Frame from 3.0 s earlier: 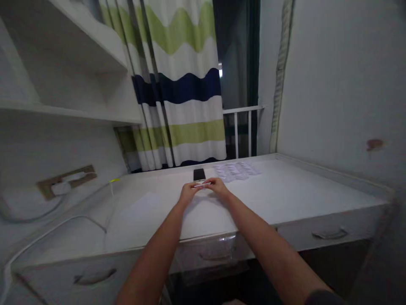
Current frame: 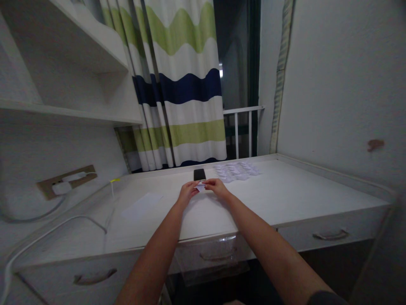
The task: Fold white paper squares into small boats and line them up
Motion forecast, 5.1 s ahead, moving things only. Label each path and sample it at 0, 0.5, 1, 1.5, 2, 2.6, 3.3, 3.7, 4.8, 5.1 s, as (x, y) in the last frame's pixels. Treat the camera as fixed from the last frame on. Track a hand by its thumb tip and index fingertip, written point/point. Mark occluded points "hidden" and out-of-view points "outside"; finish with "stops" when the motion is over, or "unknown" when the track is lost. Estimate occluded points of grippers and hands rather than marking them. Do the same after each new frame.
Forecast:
left hand: (199, 183)/(200, 183) (205, 191)/(200, 183) (207, 189)/(205, 190) (208, 191)/(206, 191) (206, 186)/(206, 191) (207, 188)/(204, 189) (200, 182)/(199, 184) (193, 178)/(192, 182) (198, 181)/(192, 180) (198, 180)/(192, 180)
right hand: (204, 187)/(201, 184) (203, 186)/(202, 185) (203, 186)/(202, 187) (203, 185)/(204, 186) (204, 185)/(205, 187) (204, 187)/(204, 189) (205, 182)/(206, 183) (206, 178)/(209, 179) (207, 177)/(211, 179) (206, 179)/(207, 179)

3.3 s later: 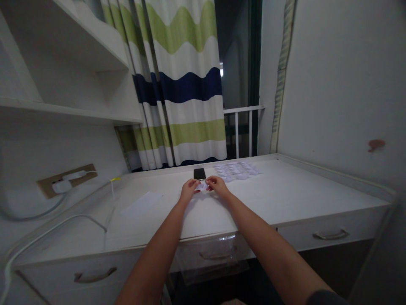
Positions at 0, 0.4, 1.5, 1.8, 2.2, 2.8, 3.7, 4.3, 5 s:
left hand: (201, 181)/(199, 183) (193, 178)/(192, 181) (199, 181)/(192, 179) (198, 180)/(192, 179) (203, 185)/(199, 182) (203, 185)/(200, 181) (196, 179)/(199, 179) (193, 177)/(196, 178) (201, 182)/(202, 179)

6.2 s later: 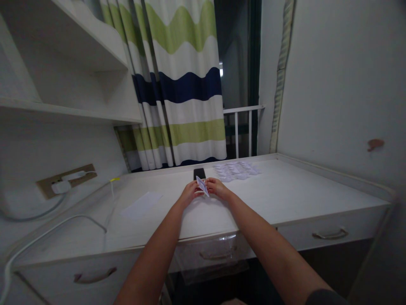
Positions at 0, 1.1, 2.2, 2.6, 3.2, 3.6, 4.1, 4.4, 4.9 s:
white paper boat: (202, 186) (202, 187) (202, 186) (202, 185) (202, 185) (201, 190) (204, 181) (210, 175) (248, 169)
left hand: (201, 184)/(205, 182) (204, 188)/(206, 181) (203, 187)/(204, 182) (202, 186)/(202, 181) (200, 184)/(200, 180) (203, 185)/(204, 184) (197, 181)/(198, 182) (203, 174)/(203, 175) (239, 167)/(240, 167)
right hand: (204, 185)/(206, 185) (203, 183)/(205, 184) (204, 183)/(206, 185) (204, 182)/(206, 184) (204, 184)/(205, 184) (205, 181)/(205, 182) (210, 177)/(211, 178) (217, 171)/(217, 172) (256, 164)/(258, 165)

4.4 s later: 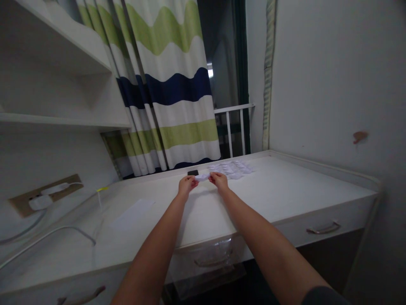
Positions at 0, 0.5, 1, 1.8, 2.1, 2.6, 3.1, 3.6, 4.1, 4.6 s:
white paper boat: (202, 177) (241, 168) (258, 167) (253, 171) stops
left hand: (195, 177)/(195, 177) (232, 167)/(233, 167) (249, 168)/(250, 168) (245, 173)/(247, 171) (245, 173)/(247, 171) (239, 168)/(241, 168) (194, 176)/(195, 181) (181, 191)/(180, 198) (163, 194)/(163, 193) (147, 207)/(147, 207)
right hand: (210, 173)/(210, 174) (249, 163)/(251, 164) (265, 165)/(267, 165) (260, 170)/(259, 170) (259, 170)/(259, 170) (258, 163)/(257, 164) (211, 169)/(211, 173) (204, 183)/(205, 189) stops

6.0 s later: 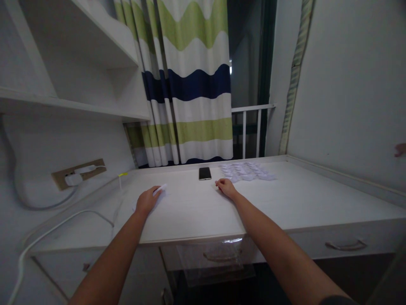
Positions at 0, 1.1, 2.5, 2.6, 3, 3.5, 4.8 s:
white paper sheet: (156, 194) (211, 180) (212, 186) (212, 187) (210, 185) stops
left hand: (161, 190)/(161, 188) (204, 174)/(207, 181) (202, 184)/(206, 182) (202, 183)/(206, 184) (205, 180)/(199, 173) (207, 181)/(205, 182) (208, 183)/(207, 183)

